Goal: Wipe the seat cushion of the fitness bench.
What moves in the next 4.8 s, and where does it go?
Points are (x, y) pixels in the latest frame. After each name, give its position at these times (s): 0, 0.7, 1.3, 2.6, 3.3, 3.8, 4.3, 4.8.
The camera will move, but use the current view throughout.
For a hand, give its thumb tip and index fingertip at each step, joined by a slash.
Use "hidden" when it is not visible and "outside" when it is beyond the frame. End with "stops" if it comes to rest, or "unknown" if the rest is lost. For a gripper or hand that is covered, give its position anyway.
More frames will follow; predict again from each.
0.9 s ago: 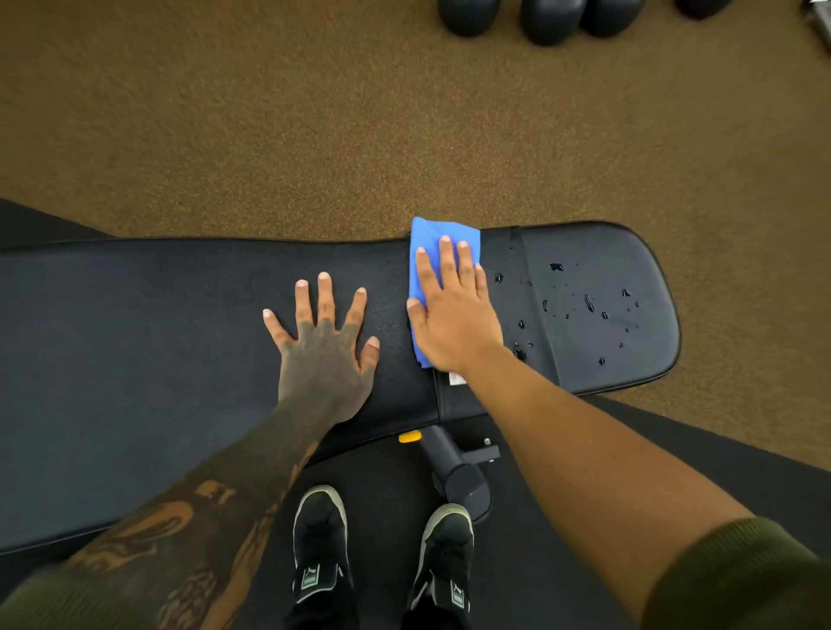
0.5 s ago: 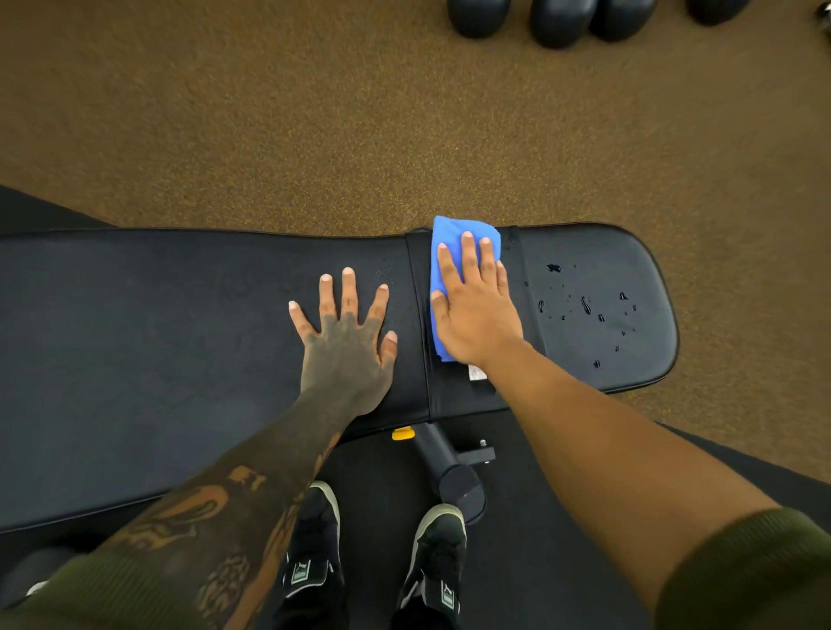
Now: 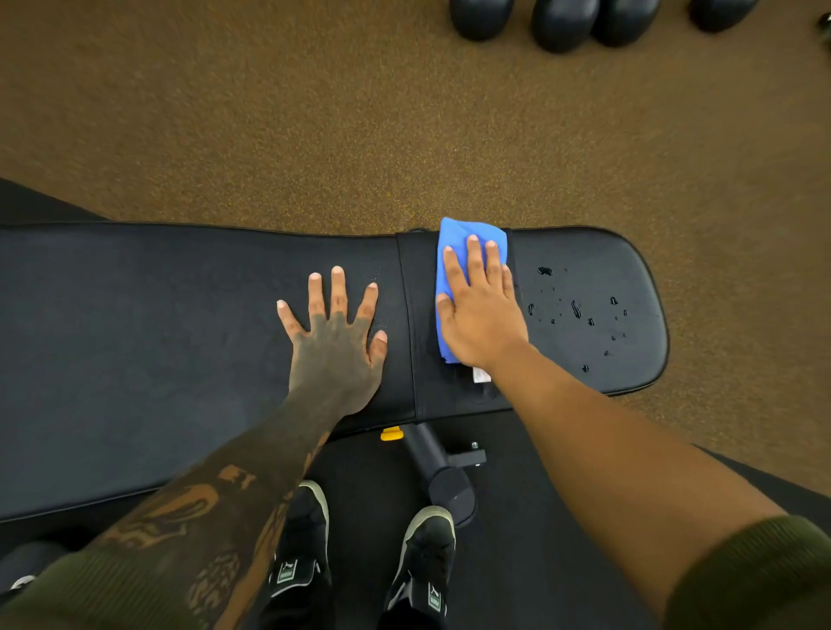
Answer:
blue folded towel: (471, 291) (469, 297) (480, 323) (504, 285) (556, 294) (544, 297) (548, 301) (558, 313)
left hand: (380, 330)/(368, 281) (381, 329)/(368, 281) (382, 329)/(369, 281) (418, 314)/(405, 270) (452, 320)/(444, 275) (470, 312)/(464, 269) (477, 320)/(471, 271) (485, 316)/(478, 266)
right hand: (444, 294)/(453, 249) (441, 307)/(449, 261) (458, 341)/(460, 290) (492, 267)/(504, 228) (529, 283)/(540, 242) (526, 276)/(531, 238) (535, 279)/(538, 243) (550, 305)/(555, 266)

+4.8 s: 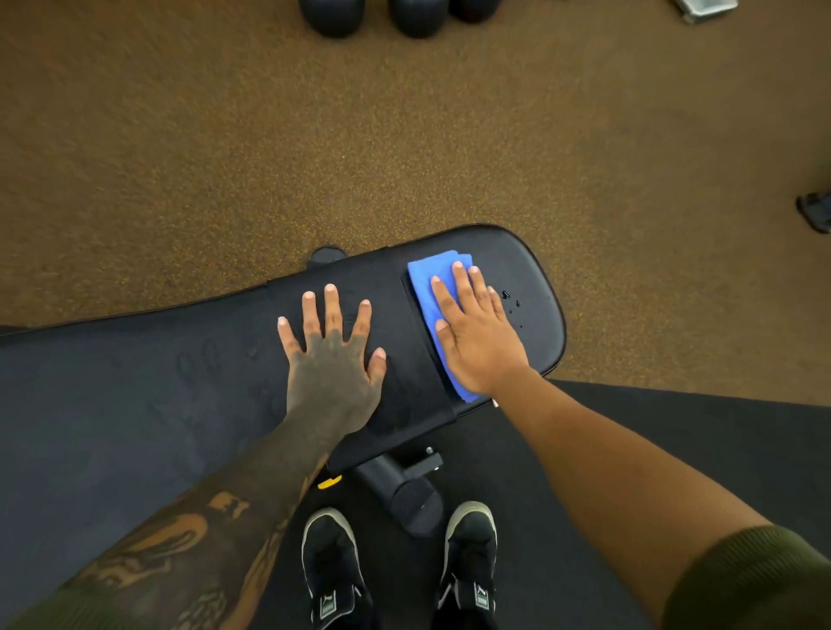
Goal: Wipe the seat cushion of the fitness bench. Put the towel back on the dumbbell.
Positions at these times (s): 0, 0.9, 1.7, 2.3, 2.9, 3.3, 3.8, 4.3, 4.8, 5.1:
blue folded towel: (452, 325) (470, 322) (496, 299) (490, 303) (482, 304) (496, 288) (498, 312) (495, 302) (404, 269) (196, 359)
left hand: (378, 348)/(360, 298) (404, 338)/(382, 293) (419, 336)/(399, 292) (425, 337)/(409, 294) (426, 337)/(410, 294) (426, 336)/(410, 293) (499, 323)/(470, 327) (488, 313)/(477, 319) (443, 303)/(409, 293) (282, 416)/(244, 409)
right hand: (442, 319)/(439, 278) (462, 319)/(455, 278) (479, 293)/(478, 253) (476, 298)/(473, 257) (470, 301)/(465, 259) (476, 282)/(475, 242) (478, 254)/(472, 219) (462, 249)/(462, 244) (346, 176)/(352, 171) (31, 236)/(55, 231)

